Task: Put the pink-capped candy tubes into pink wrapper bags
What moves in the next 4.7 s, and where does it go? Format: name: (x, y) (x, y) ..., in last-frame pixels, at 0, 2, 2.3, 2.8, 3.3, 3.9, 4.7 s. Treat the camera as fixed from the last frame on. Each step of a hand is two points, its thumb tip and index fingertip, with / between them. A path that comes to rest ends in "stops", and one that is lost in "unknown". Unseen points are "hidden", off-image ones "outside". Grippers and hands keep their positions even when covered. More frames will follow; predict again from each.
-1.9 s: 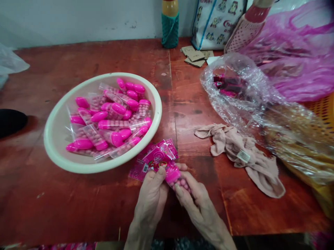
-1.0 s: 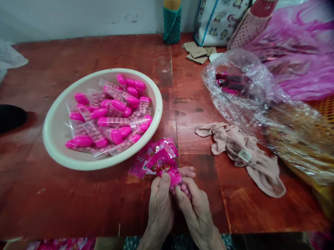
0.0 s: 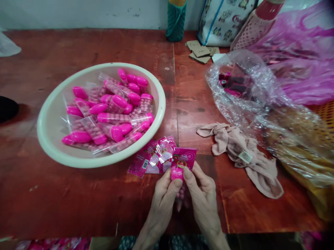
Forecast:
pink-capped candy tube: (178, 186) (180, 173) (181, 172) (183, 176) (184, 170) (190, 172) (191, 177)
pink printed wrapper bag: (183, 160) (191, 152) (192, 155) (201, 159) (194, 154) (197, 149) (190, 151)
left hand: (181, 176)/(184, 176) (178, 163)/(180, 162) (181, 167)/(182, 168) (189, 178)/(185, 169) (185, 167)/(183, 162) (184, 167)/(190, 161) (182, 167)/(184, 174)
right hand: (187, 171)/(179, 169) (190, 165)/(182, 166) (187, 171)/(180, 174) (189, 163)/(187, 167) (191, 164)/(184, 168) (196, 165)/(188, 162) (194, 165)/(186, 177)

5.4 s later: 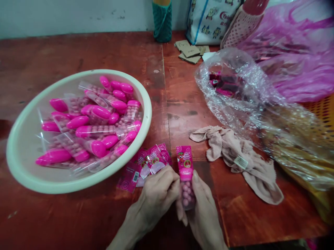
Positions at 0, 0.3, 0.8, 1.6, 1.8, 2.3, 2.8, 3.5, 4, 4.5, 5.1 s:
pink-capped candy tube: (187, 188) (187, 188) (186, 191) (183, 191) (183, 186) (174, 189) (175, 216) (195, 173) stops
pink printed wrapper bag: (184, 159) (182, 159) (181, 161) (181, 163) (174, 162) (167, 156) (183, 172) (170, 166) (173, 166) (176, 176) (185, 178)
left hand: (175, 178)/(180, 186) (173, 178)/(182, 175) (174, 182)/(178, 185) (180, 178)/(179, 182) (175, 170)/(184, 172) (173, 154)/(186, 161) (186, 168)/(198, 179) (166, 158)/(176, 163) (169, 178)/(172, 170) (162, 172)/(171, 169) (144, 175)/(147, 169)
right hand: (192, 174)/(181, 191) (191, 173)/(183, 189) (189, 176)/(182, 192) (187, 184)/(182, 181) (179, 187)/(171, 175) (172, 196)/(167, 198) (168, 231)/(165, 206) (186, 177)/(176, 167) (183, 178)/(173, 173) (183, 169)/(189, 155) (195, 170)/(191, 174)

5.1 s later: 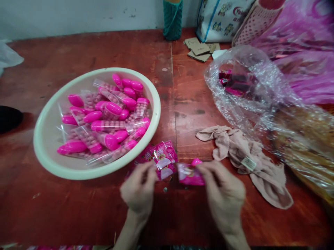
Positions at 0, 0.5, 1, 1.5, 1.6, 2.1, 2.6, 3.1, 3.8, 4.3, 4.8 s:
pink-capped candy tube: (199, 166) (199, 166) (199, 166) (199, 166) (199, 166) (200, 168) (200, 169) (201, 170) (189, 184) (190, 179) (193, 178)
pink printed wrapper bag: (190, 175) (185, 182) (181, 173) (182, 174) (199, 166) (180, 174) (189, 182) (166, 160) (179, 160) (181, 158) (185, 156)
left hand: (151, 169)/(154, 164) (176, 174)/(189, 173) (168, 170)/(176, 161) (151, 177)/(155, 168) (139, 175)/(140, 168) (174, 176)/(171, 187) (166, 161)/(182, 163) (165, 150)/(178, 149) (168, 150)/(186, 151) (173, 151)/(190, 148) (179, 155)/(195, 154)
right hand: (201, 167)/(197, 171) (193, 172)/(190, 175) (195, 161)/(193, 153) (195, 159)/(190, 165) (206, 156)/(202, 159) (187, 163)/(185, 169) (191, 163)/(189, 172) (202, 169)/(204, 159) (189, 178)/(188, 179) (185, 178)/(186, 171) (192, 175)/(191, 174)

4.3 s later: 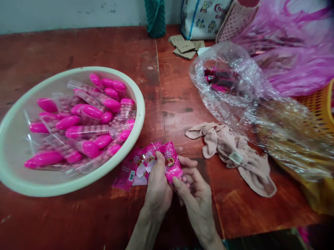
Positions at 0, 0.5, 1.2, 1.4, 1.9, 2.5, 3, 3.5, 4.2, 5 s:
pink-capped candy tube: (178, 181) (182, 179) (192, 173) (190, 173) (185, 173) (186, 173) (183, 177) (183, 175) (182, 179) (186, 158)
pink printed wrapper bag: (170, 159) (174, 157) (185, 151) (183, 151) (175, 154) (181, 152) (179, 153) (176, 156) (171, 155) (170, 161)
left hand: (162, 152)/(179, 148) (167, 156)/(185, 154) (179, 170)/(183, 162) (178, 169)/(179, 166) (172, 164)/(175, 173) (175, 168)/(175, 164) (175, 166)/(176, 163) (173, 166)/(172, 168) (165, 165)/(169, 175) (172, 172)/(172, 172)
right hand: (175, 179)/(176, 172) (182, 176)/(181, 174) (197, 166)/(194, 159) (194, 168)/(191, 161) (189, 171)/(187, 158) (193, 169)/(188, 160) (190, 166)/(180, 165) (181, 176)/(185, 162) (178, 181)/(179, 170) (184, 179)/(182, 168)

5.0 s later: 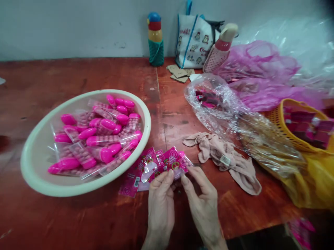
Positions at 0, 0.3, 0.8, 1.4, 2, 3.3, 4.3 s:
pink printed wrapper bag: (173, 163) (176, 180) (166, 211) (155, 213) (133, 202) (138, 197) (141, 197)
left hand: (175, 171)/(175, 172) (167, 187)/(159, 175) (154, 206)/(147, 205) (142, 203)/(145, 203) (127, 202)/(127, 206) (136, 186)/(138, 184) (131, 189)/(130, 189)
right hand: (185, 178)/(182, 168) (191, 187)/(185, 194) (183, 204)/(179, 222) (175, 209)/(161, 201) (195, 189)/(189, 181) (190, 204)/(191, 214) (156, 211)/(157, 199)

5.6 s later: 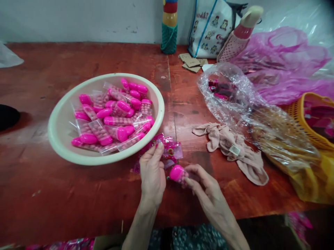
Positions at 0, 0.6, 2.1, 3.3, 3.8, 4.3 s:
pink-capped candy tube: (181, 176) (181, 198) (199, 177) (196, 177) (196, 178) (188, 177)
pink printed wrapper bag: (170, 151) (181, 169) (179, 165) (179, 158) (181, 159) (182, 157)
left hand: (166, 145)/(164, 148) (178, 161)/(182, 160) (186, 168)/(174, 155) (189, 165)/(195, 163) (192, 168)/(195, 165) (184, 165)/(192, 162)
right hand: (187, 178)/(183, 173) (185, 204)/(178, 199) (201, 177)/(197, 177) (191, 181)/(188, 178) (195, 178)/(190, 178) (188, 186)/(189, 173)

